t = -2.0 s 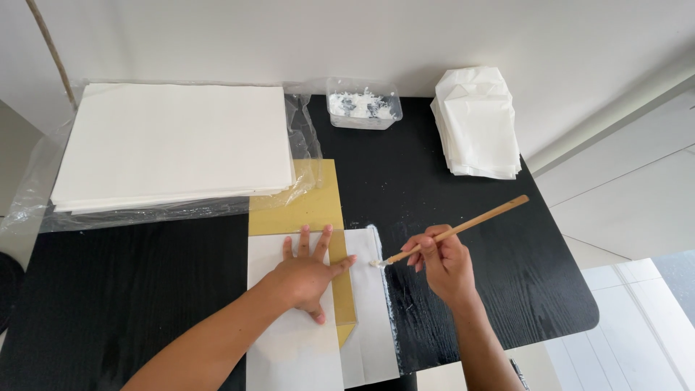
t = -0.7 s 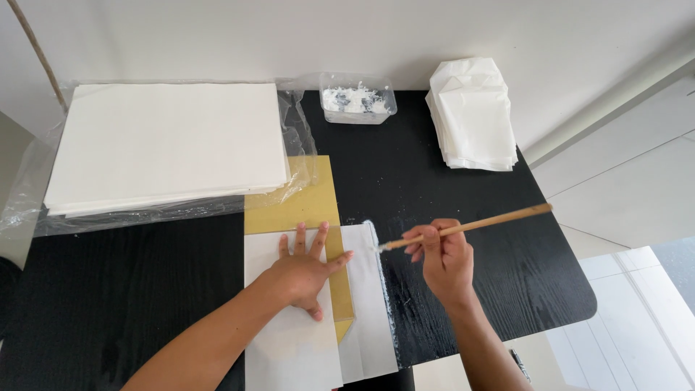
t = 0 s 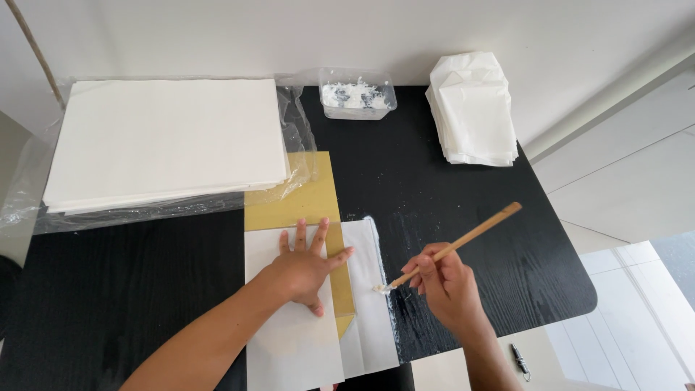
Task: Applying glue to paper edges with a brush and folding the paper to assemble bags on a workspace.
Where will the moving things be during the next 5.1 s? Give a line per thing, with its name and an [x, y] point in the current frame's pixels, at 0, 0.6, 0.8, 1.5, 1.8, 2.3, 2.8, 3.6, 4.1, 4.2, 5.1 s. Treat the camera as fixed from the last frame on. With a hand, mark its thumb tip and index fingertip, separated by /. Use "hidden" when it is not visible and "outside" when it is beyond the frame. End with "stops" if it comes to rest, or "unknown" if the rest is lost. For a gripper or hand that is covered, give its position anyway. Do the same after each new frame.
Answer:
wooden-handled glue brush: [448, 249] [458, 300] [472, 311] [473, 315] [468, 324] [516, 287] [431, 94] [387, 84] [456, 139] [474, 175] [487, 350]
right hand: [421, 258]/[419, 262] [415, 287]/[417, 283] [427, 303]/[429, 302] [430, 317]/[425, 322] [417, 320]/[419, 317] [465, 292]/[456, 293] [408, 90]/[409, 89] [366, 89]/[364, 88] [451, 135]/[445, 133] [465, 171]/[457, 177] [432, 333]/[441, 335]

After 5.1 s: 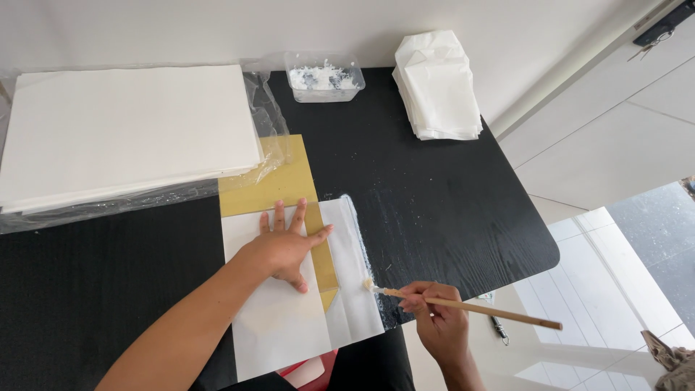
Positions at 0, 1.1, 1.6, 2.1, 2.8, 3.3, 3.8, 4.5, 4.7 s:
wooden-handled glue brush: [463, 305] [461, 278] [449, 281] [454, 285] [452, 297] [464, 297] [470, 295] [425, 228] [419, 209]
right hand: [412, 296]/[421, 297] [405, 271]/[416, 269] [408, 291]/[408, 298] [406, 289]/[409, 290] [406, 305]/[402, 316] [411, 299]/[406, 301] [424, 305]/[412, 322] [386, 244]/[398, 245] [380, 224]/[391, 226]

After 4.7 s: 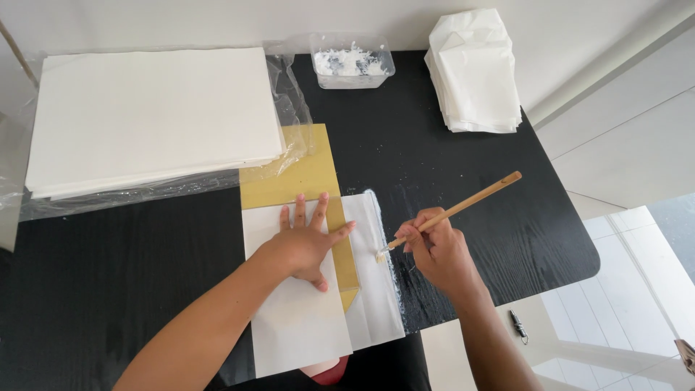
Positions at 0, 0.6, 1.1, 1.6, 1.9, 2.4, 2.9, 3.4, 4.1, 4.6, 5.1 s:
wooden-handled glue brush: [448, 213] [429, 159] [450, 207] [444, 236] [442, 268] [446, 225] [432, 171] [461, 195] [453, 221] [445, 274] [445, 227]
right hand: [405, 226]/[417, 229] [390, 168]/[402, 171] [405, 210]/[416, 213] [412, 256]/[422, 261] [417, 286]/[432, 299] [411, 242]/[421, 247] [396, 183]/[406, 184] [411, 179]/[420, 185] [416, 232]/[424, 237] [416, 294]/[429, 302] [410, 244]/[421, 247]

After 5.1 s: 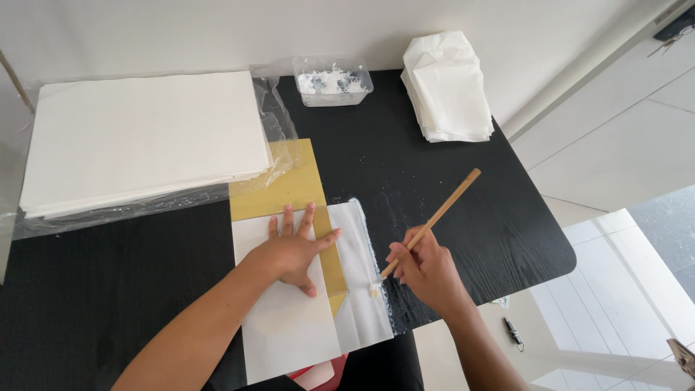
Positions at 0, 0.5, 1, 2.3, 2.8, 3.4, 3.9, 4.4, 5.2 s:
wooden-handled glue brush: [425, 228] [410, 171] [418, 190] [458, 245] [426, 267] [434, 269] [435, 272] [447, 285] [475, 292]
right hand: [393, 246]/[403, 248] [378, 180]/[387, 183] [381, 194]/[391, 198] [411, 252]/[413, 255] [400, 287]/[413, 293] [403, 291]/[415, 296] [405, 295]/[408, 308] [414, 305]/[416, 316] [430, 297]/[431, 303]

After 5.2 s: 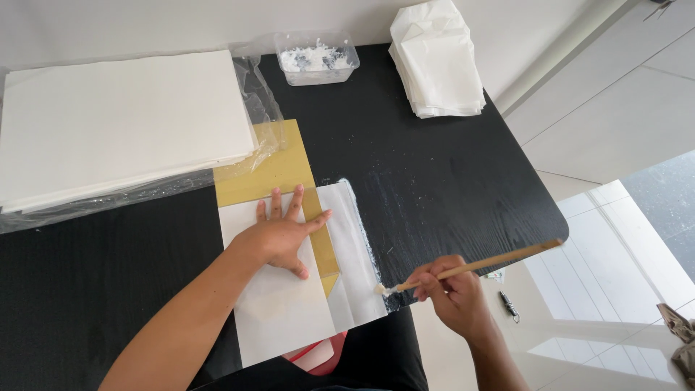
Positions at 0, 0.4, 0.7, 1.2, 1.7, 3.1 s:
wooden-handled glue brush: [469, 267] [494, 271] [460, 273] [462, 271] [461, 275] [429, 216]
right hand: [423, 274]/[425, 280] [441, 276]/[445, 284] [419, 285]/[417, 298] [425, 285]/[417, 299] [420, 288]/[413, 301] [394, 233]/[406, 237]

